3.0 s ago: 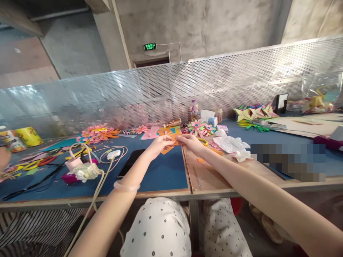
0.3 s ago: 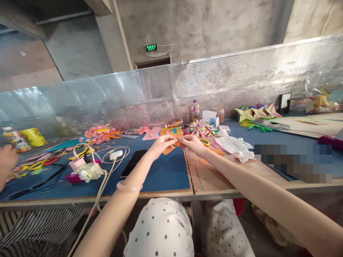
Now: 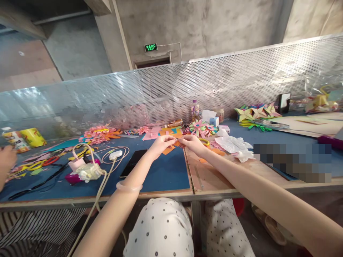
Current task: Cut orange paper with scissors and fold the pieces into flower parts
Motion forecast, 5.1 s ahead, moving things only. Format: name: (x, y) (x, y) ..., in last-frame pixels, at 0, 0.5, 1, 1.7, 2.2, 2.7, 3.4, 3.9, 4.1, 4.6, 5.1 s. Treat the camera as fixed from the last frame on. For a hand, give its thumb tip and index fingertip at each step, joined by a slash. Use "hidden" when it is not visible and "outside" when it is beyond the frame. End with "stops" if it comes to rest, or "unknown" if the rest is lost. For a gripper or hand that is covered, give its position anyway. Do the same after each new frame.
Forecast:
right hand: (179, 139)/(178, 144) (180, 138)/(177, 142) (178, 141)/(178, 146) (179, 138)/(177, 141) (180, 138)/(178, 140) (178, 139)/(177, 137) (177, 139)/(176, 139) (178, 138)/(178, 139) (179, 139)/(178, 139) (179, 139)/(178, 139) (179, 141)/(177, 142)

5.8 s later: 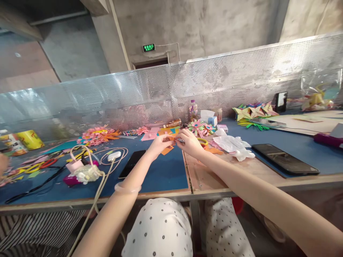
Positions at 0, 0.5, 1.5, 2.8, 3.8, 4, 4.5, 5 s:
left hand: (175, 142)/(176, 139) (176, 142)/(177, 140) (175, 143)/(174, 142) (176, 143)/(176, 141) (175, 143)/(175, 142) (175, 143)/(175, 142) (175, 137)/(179, 145) (174, 138)/(177, 142)

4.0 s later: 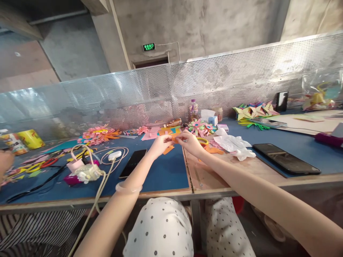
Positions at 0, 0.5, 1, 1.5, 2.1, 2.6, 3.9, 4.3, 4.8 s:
orange paper flower: (175, 139) (176, 140) (174, 141) (175, 144) (175, 145) (176, 146) (175, 142) stops
left hand: (176, 142)/(176, 141) (176, 137)/(180, 145) (175, 138)/(178, 141) (177, 144)/(179, 145) (177, 145)/(179, 147) (177, 147)/(179, 148) (176, 142)/(178, 144) (176, 144)/(178, 148) (177, 143)/(179, 144)

